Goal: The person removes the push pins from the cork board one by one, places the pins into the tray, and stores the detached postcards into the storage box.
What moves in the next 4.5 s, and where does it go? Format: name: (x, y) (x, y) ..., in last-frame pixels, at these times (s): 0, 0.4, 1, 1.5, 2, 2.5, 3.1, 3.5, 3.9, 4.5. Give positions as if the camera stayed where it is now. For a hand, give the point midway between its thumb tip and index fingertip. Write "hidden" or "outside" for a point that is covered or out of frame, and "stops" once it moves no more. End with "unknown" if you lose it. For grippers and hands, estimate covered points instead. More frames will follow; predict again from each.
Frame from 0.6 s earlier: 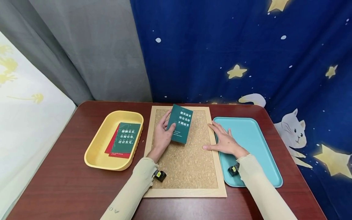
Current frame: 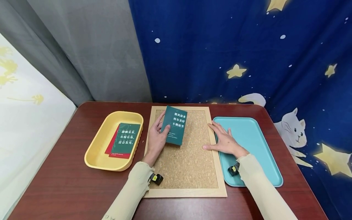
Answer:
dark green postcard with white text: (174, 126) (169, 125) (163, 124) (157, 125) (148, 124) (139, 125) (127, 127) (119, 128) (118, 131) (124, 136)
left hand: (164, 118) (158, 118) (152, 118) (147, 118) (136, 118) (127, 119) (113, 122) (106, 123) (103, 125) (107, 129)

